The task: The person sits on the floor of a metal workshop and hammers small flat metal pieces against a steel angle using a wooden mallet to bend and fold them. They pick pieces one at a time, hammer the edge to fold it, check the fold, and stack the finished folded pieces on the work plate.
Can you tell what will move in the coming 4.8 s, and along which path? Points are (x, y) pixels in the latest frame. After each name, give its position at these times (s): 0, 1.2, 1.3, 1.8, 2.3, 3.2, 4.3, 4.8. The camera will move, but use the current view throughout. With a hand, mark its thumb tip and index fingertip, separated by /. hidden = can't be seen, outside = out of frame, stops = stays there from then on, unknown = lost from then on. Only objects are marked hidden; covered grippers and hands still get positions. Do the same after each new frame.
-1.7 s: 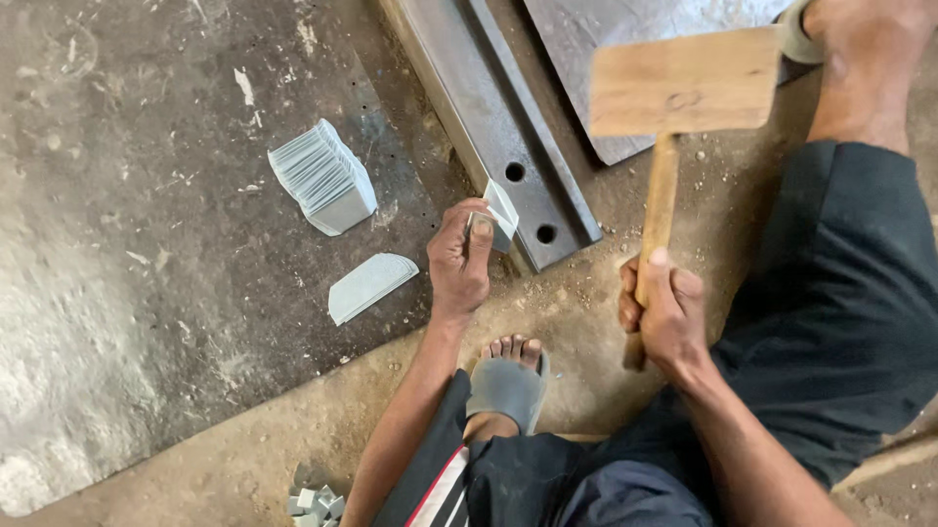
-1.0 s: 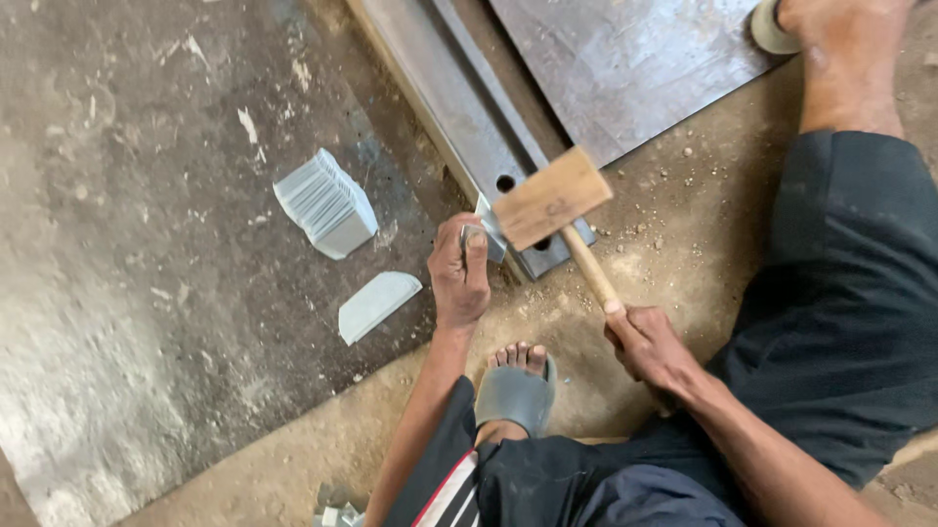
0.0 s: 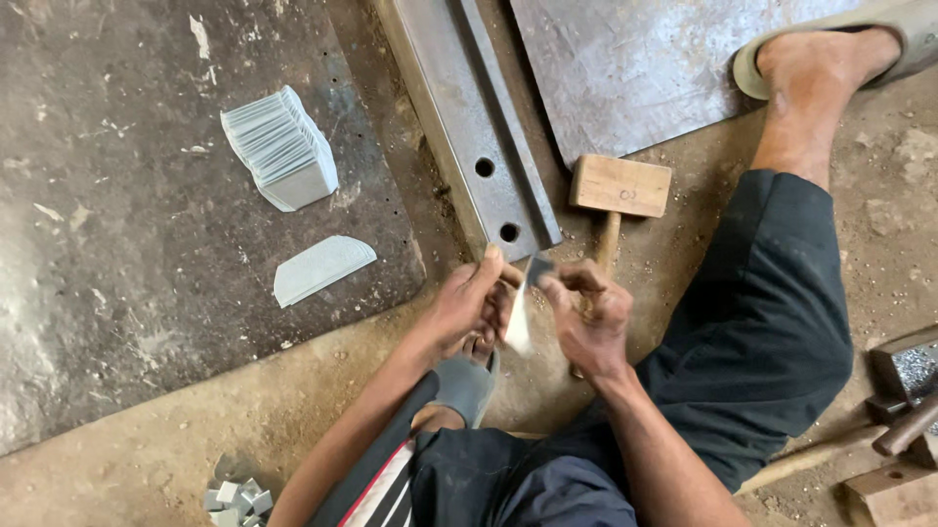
wooden mallet: (619, 196) (609, 187) (574, 192) (757, 226) (660, 223) (580, 154) (592, 156) (649, 175)
small sheet metal piece: (522, 305) (463, 173) (465, 172) (467, 173) (466, 174) (458, 176) (448, 178) (448, 178)
left hand: (502, 253)/(524, 277) (457, 159)/(455, 137) (458, 156)/(459, 138) (462, 152)/(464, 133) (472, 153)/(462, 136) (455, 162)/(457, 145) (447, 168)/(445, 149) (445, 168)/(445, 149)
right hand: (542, 279)/(547, 273) (613, 307)/(600, 320) (596, 312)/(594, 341) (631, 337)/(607, 337) (576, 340)/(575, 330) (605, 305)/(599, 322) (588, 282)/(585, 317) (617, 297)/(594, 330)

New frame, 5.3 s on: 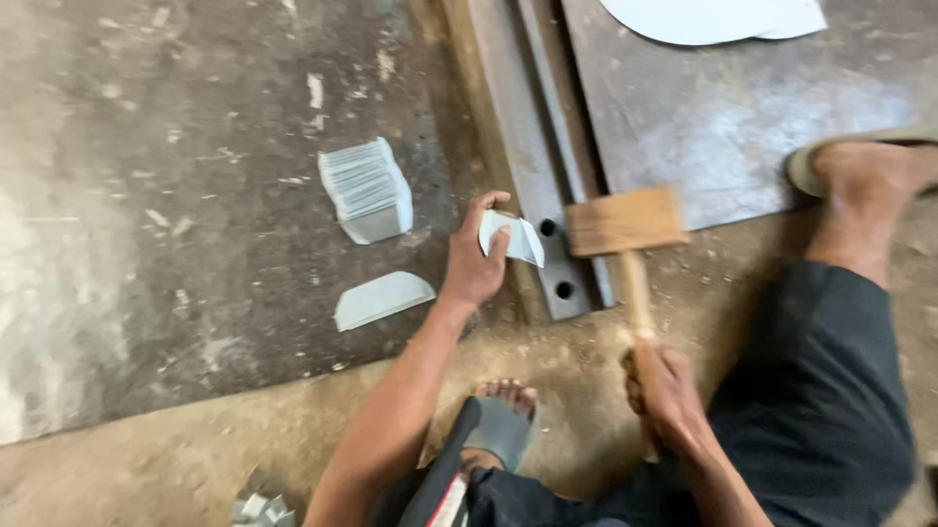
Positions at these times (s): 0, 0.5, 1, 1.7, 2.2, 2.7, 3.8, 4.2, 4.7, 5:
wooden mallet: (626, 231) (677, 263) (681, 265) (681, 267) (676, 266) (677, 270) (792, 325) (734, 299) (679, 238) (632, 235)
small sheet metal piece: (513, 237) (387, 233) (387, 216) (368, 210) stops
small sheet metal piece: (383, 299) (383, 299) (383, 299) (377, 299) (422, 274) (516, 262) (511, 263) (518, 261) (517, 261) (509, 260)
left hand: (502, 226)/(499, 200) (359, 225)/(361, 246) (402, 224)/(378, 217) (378, 320)/(357, 292) (408, 277)/(406, 264) (516, 257)/(526, 240) (512, 253)/(526, 235) (515, 259)/(506, 247) stops
right hand: (637, 342)/(630, 372) (665, 341)/(655, 363) (676, 340)/(659, 371) (667, 340)/(650, 370) (656, 348)/(645, 376) (684, 362)/(664, 379) (680, 420)/(659, 442) (635, 410)/(632, 427) (664, 367)/(641, 404) (645, 380)/(642, 399)

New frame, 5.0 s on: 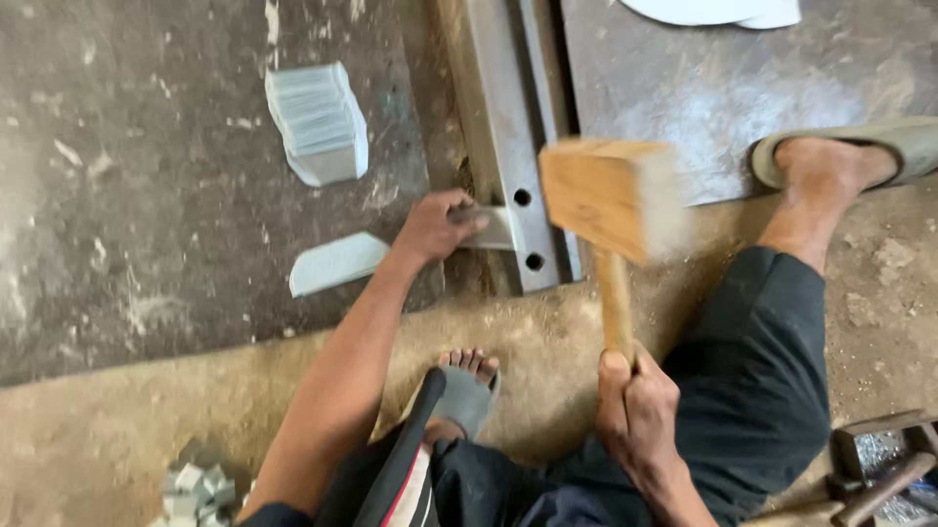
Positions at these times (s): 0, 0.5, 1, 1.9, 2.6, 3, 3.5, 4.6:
wooden mallet: (605, 212) (538, 249) (637, 197) (630, 185) (686, 281) (596, 235) (637, 192) (600, 206)
small sheet metal piece: (487, 227) (483, 226) (481, 220) (499, 221) stops
left hand: (484, 223)/(473, 211) (482, 223)/(473, 209) (472, 205)/(473, 192) (485, 232)/(493, 214) (487, 216)/(494, 197) (486, 214)/(493, 193) (490, 218)/(490, 199) (493, 215)/(487, 209)
right hand: (607, 355)/(601, 373) (585, 379)/(595, 377) (584, 348)/(591, 357) (559, 330)/(561, 327) (616, 378)/(597, 388) (588, 363)/(597, 387) (612, 337)/(596, 375) (600, 322)/(590, 348)

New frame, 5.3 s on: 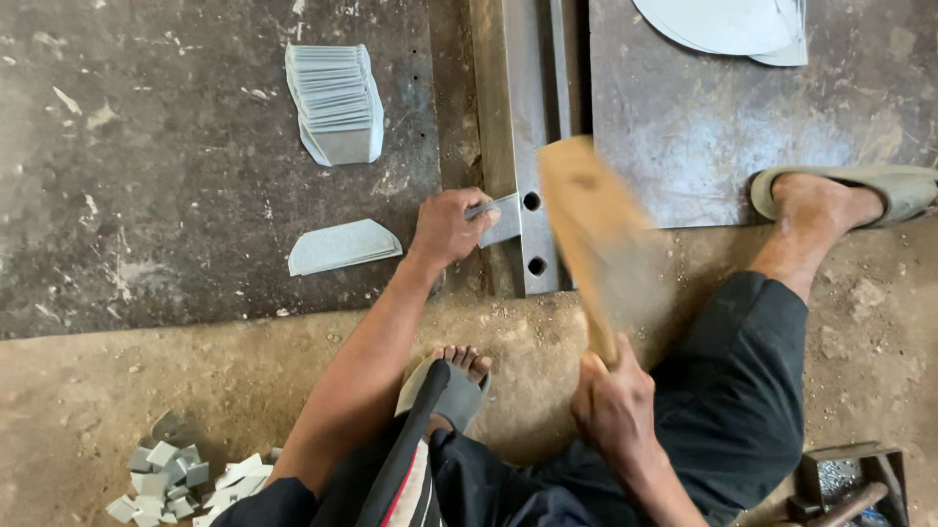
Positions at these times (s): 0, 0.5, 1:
wooden mallet: (594, 234) (739, 204) (636, 227)
right hand: (585, 353)/(585, 356) (633, 354)/(606, 357) (613, 331)/(587, 365)

